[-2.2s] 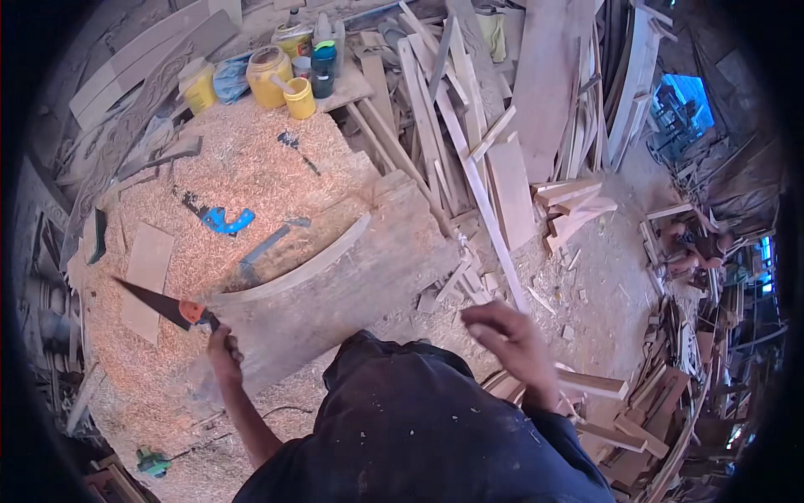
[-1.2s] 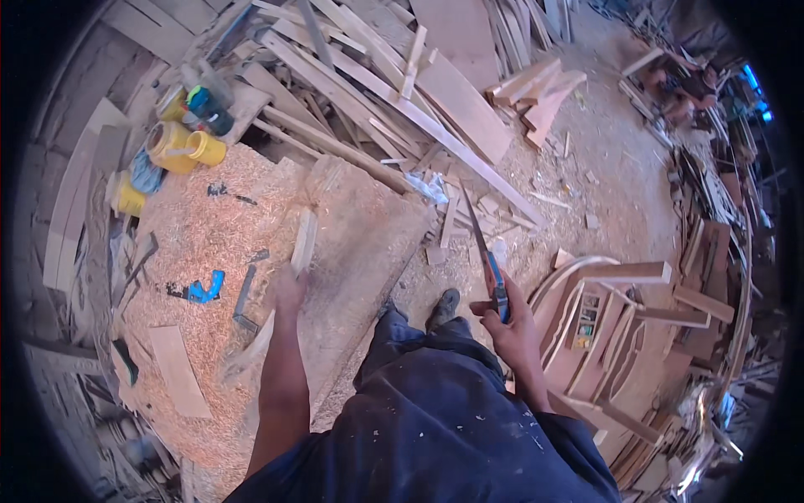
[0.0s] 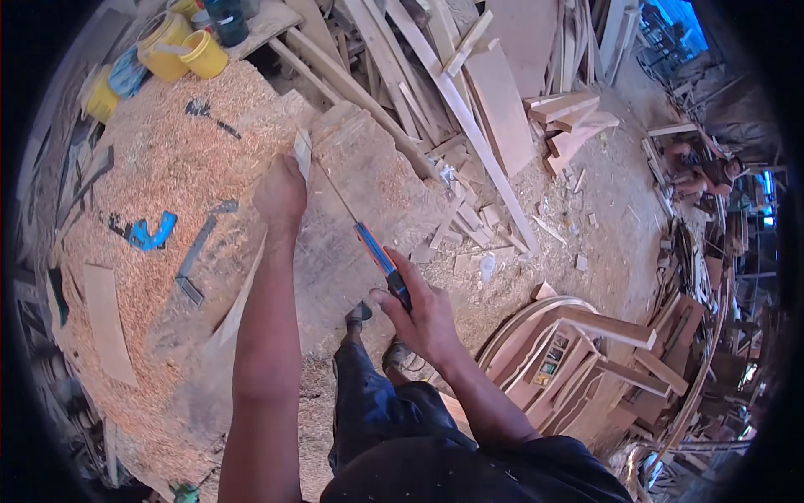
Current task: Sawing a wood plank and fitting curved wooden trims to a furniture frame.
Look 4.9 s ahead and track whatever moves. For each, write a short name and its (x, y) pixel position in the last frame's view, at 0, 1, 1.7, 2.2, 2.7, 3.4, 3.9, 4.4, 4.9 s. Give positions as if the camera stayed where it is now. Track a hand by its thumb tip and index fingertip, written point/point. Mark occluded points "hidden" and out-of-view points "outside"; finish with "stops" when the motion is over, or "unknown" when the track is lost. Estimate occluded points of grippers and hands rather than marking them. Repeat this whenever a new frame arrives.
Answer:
hand saw with orange and blue handle: (354, 219) (348, 223) (346, 228) (344, 223) (353, 235) (342, 216) (336, 212) (328, 196) (316, 190)
curved pale wooden plank: (261, 249) (267, 255) (268, 249) (267, 248) (268, 250) (268, 252) (267, 250) (268, 246) (289, 238)
right hand: (384, 294)/(389, 255) (392, 285)/(388, 263) (397, 289)/(391, 270) (393, 287)/(388, 269) (403, 302)/(398, 284) (386, 282)/(382, 263) (373, 274)/(370, 254) (356, 258)/(358, 231) (350, 260)/(352, 232)

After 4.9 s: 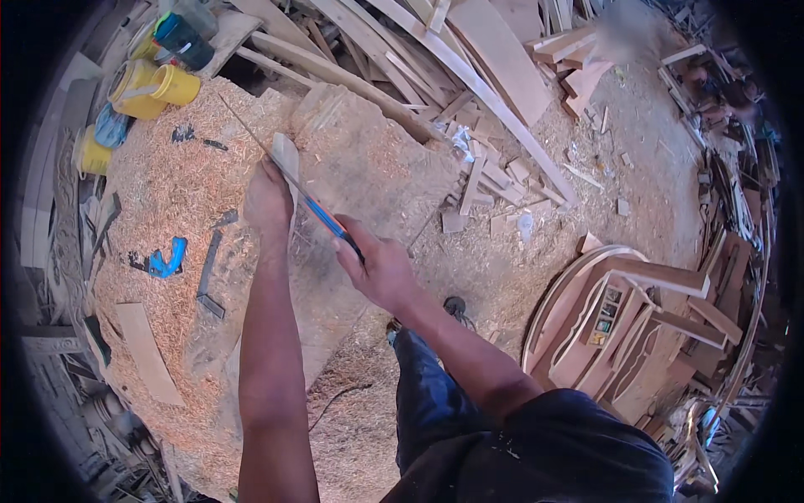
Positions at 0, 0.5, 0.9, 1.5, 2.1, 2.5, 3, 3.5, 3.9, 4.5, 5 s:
hand saw with orange and blue handle: (294, 184) (294, 179) (303, 189) (309, 201) (294, 182) (310, 199) (299, 179) (292, 173) (331, 224) (272, 163) (313, 205)
curved pale wooden plank: (284, 239) (288, 237) (282, 237) (274, 242) (269, 244) (270, 241) (278, 239) (273, 239) (272, 243) (277, 257) (277, 263)
left hand: (269, 161)/(270, 177) (267, 163)/(272, 177) (266, 163)/(270, 177) (268, 161)/(269, 178) (268, 160)/(272, 177) (272, 158)/(274, 176) (273, 155)/(274, 170) (274, 155)/(275, 170) (276, 162)/(271, 175) (292, 187)/(283, 177) (290, 199)/(286, 195)
right hand: (345, 248)/(342, 218) (345, 251)/(345, 218) (354, 262)/(355, 227) (370, 277)/(366, 244) (344, 254)/(345, 222) (371, 281)/(369, 246) (349, 253)/(353, 223) (341, 245)/(345, 219) (384, 308)/(388, 276) (319, 219)/(325, 204) (366, 263)/(374, 246)

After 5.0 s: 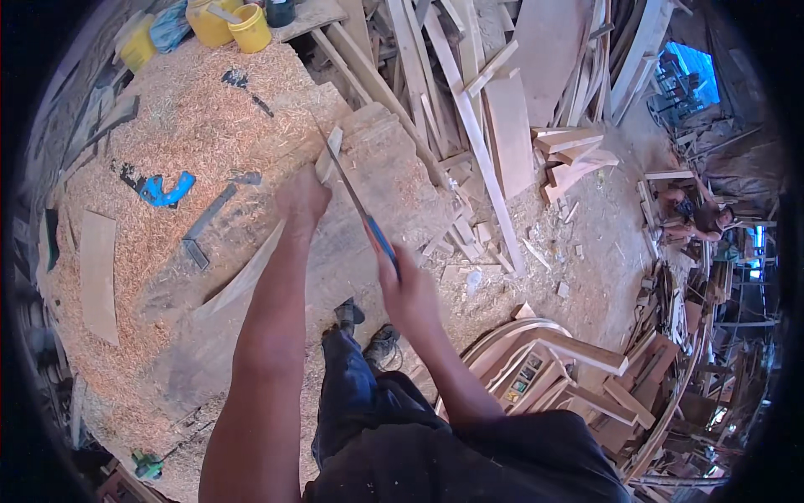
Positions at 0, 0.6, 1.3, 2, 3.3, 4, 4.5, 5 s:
hand saw with orange and blue handle: (356, 201) (351, 187) (325, 139) (329, 163) (349, 195) (338, 187) (332, 171) (346, 169)
left hand: (311, 186)/(306, 180) (317, 183)/(311, 177) (314, 176)/(306, 168) (322, 182)/(316, 172) (334, 190)/(318, 186) (322, 192)/(309, 186) (333, 185)/(316, 173) (329, 187)/(323, 179)
right hand: (384, 262)/(389, 252) (380, 250)/(383, 241) (344, 186)/(351, 183) (347, 223)/(354, 209) (370, 273)/(378, 252) (356, 267)/(366, 244) (344, 231)/(355, 214) (361, 233)/(371, 210)

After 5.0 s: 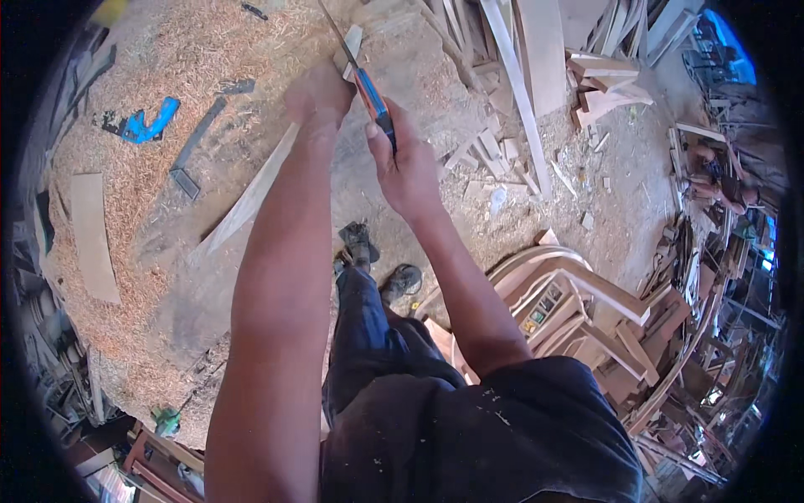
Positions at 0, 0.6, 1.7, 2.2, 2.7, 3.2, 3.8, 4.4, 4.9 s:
hand saw with orange and blue handle: (352, 60) (359, 62) (357, 105) (357, 97) (351, 99) (352, 96) (370, 149) stops
left hand: (334, 88)/(326, 82) (338, 83)/(332, 78) (331, 92)/(320, 89) (330, 92)/(316, 94) (327, 91)/(311, 88) (327, 92)/(311, 88) (323, 87)/(306, 86) (329, 86)/(312, 84) (331, 87)/(313, 84)
right hand: (373, 134)/(385, 108) (382, 140)/(390, 117) (390, 185)/(394, 166) (383, 178)/(391, 157) (374, 181)/(383, 159) (371, 180)/(382, 153) (401, 250)/(410, 222) (407, 253)/(415, 222) (406, 247)/(415, 217)

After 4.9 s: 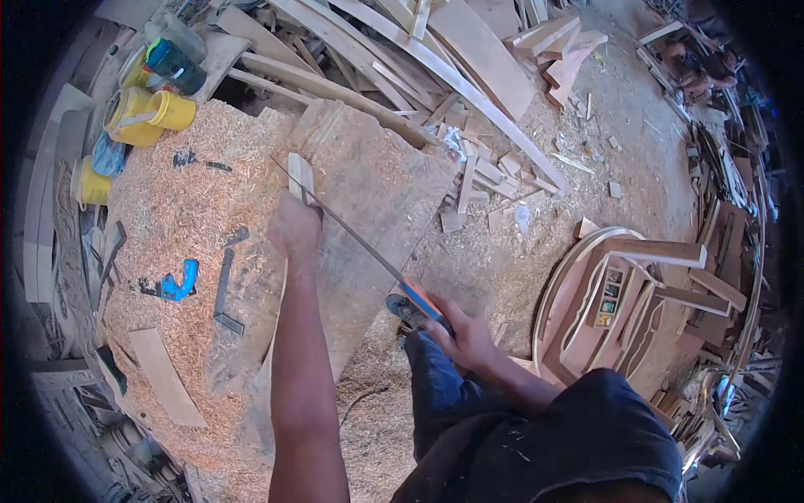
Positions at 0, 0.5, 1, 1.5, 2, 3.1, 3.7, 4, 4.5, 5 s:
hand saw with orange and blue handle: (366, 246) (368, 248) (368, 249) (369, 253) (371, 254) (353, 232) (316, 193) (369, 252) stops
right hand: (425, 320)/(424, 291) (435, 327)/(434, 297) (432, 323)/(429, 293) (433, 324)/(431, 296) (431, 325)/(430, 296) (414, 302)/(414, 274) (372, 256)/(370, 231) (438, 326)/(431, 296) (438, 327)/(435, 296) (441, 330)/(439, 301)

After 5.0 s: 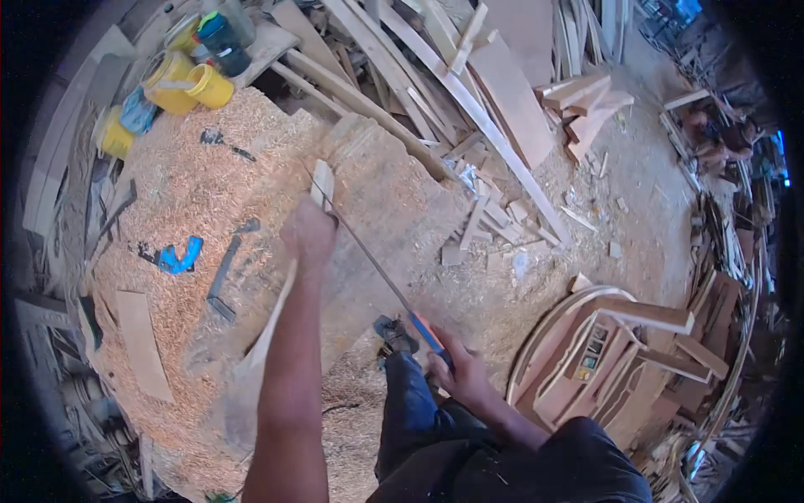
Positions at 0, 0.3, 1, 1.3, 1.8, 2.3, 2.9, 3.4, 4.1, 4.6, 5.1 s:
hand saw with orange and blue handle: (381, 270) (331, 194) (380, 265) (330, 190) (326, 189) (327, 192) (338, 213) (334, 205) (371, 254) (345, 197) (336, 190)
right hand: (432, 354)/(435, 327) (369, 266)/(374, 237) (427, 340)/(429, 311) (368, 258)/(373, 234) (363, 256)/(367, 231) (363, 259)/(371, 233) (378, 287)/(384, 258) (372, 277)/(377, 248) (421, 339)/(426, 309) (379, 266)/(382, 235) (364, 250)/(370, 231)

